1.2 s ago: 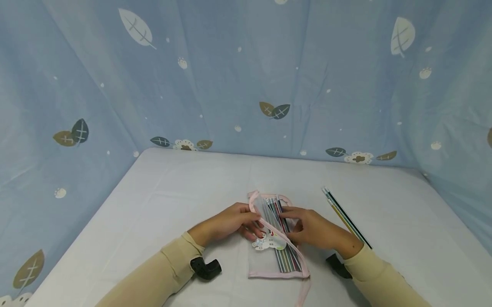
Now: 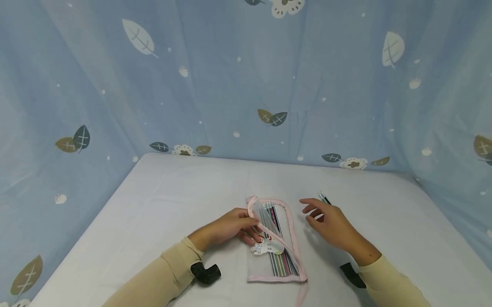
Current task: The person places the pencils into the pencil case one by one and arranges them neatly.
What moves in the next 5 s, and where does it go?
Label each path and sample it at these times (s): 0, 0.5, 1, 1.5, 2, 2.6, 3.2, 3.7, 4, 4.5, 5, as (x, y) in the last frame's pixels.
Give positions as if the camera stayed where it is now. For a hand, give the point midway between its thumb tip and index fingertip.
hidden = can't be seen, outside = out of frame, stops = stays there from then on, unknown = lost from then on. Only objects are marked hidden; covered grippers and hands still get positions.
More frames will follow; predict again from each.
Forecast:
yellow pencil: hidden hidden hidden hidden (341, 236) (342, 237) (343, 234) (341, 229) (340, 227) (332, 230) (324, 228)
right hand: (303, 210) (323, 205) (330, 205) (328, 208) (325, 214) (323, 218) (323, 209) (324, 202) (325, 196) (320, 197) (309, 196)

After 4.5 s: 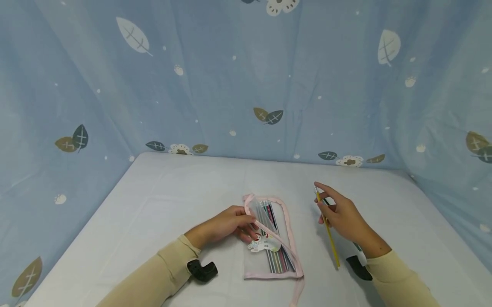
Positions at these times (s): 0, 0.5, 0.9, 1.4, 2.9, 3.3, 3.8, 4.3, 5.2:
yellow pencil: (327, 228) (320, 226) (313, 224) (306, 222) (291, 222) (288, 225) (285, 227) (284, 230) (280, 230)
right hand: (316, 195) (305, 195) (298, 191) (297, 188) (288, 202) (285, 206) (279, 215) (278, 222) (276, 226)

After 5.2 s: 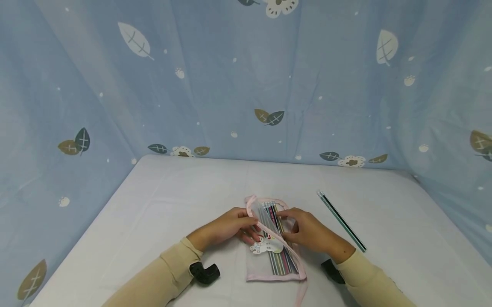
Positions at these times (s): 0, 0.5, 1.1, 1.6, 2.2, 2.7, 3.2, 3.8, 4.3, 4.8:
teal pencil: (341, 222) (341, 222) (341, 222) (341, 222) (341, 222) (341, 222) (335, 223) (333, 222) (328, 218) (326, 215)
right hand: (278, 226) (279, 224) (294, 209) (309, 200) (317, 200) (319, 204) (320, 208) (319, 205) (315, 198) (318, 188)

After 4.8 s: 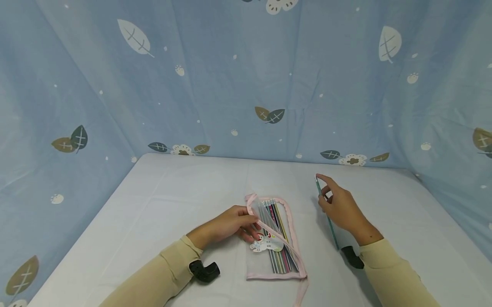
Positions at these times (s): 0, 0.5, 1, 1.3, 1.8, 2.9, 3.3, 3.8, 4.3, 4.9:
teal pencil: (327, 214) (317, 212) (308, 216) (304, 219) (298, 220) (290, 226) (287, 229) (285, 231) stops
right hand: (319, 187) (315, 182) (307, 186) (302, 190) (295, 197) (284, 218) (282, 223) (281, 228) (279, 230) (285, 220)

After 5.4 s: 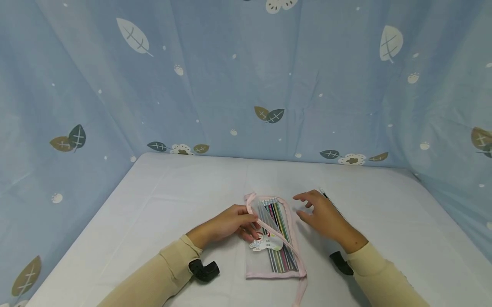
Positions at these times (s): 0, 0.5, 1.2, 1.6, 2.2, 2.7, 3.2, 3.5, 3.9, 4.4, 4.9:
black pencil: (343, 217) (343, 217) (343, 217) (343, 220) (337, 221) (327, 216) (315, 212) (304, 216) (297, 219) (293, 222) (289, 229)
right hand: (295, 206) (311, 194) (328, 194) (329, 200) (322, 203) (318, 190) (315, 181) (305, 187) (295, 194) (289, 204) (282, 217)

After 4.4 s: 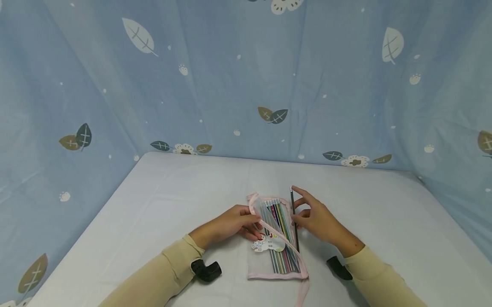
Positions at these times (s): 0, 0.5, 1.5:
black pencil: (295, 222) (291, 228) (290, 230)
right hand: (291, 204) (284, 217) (283, 222)

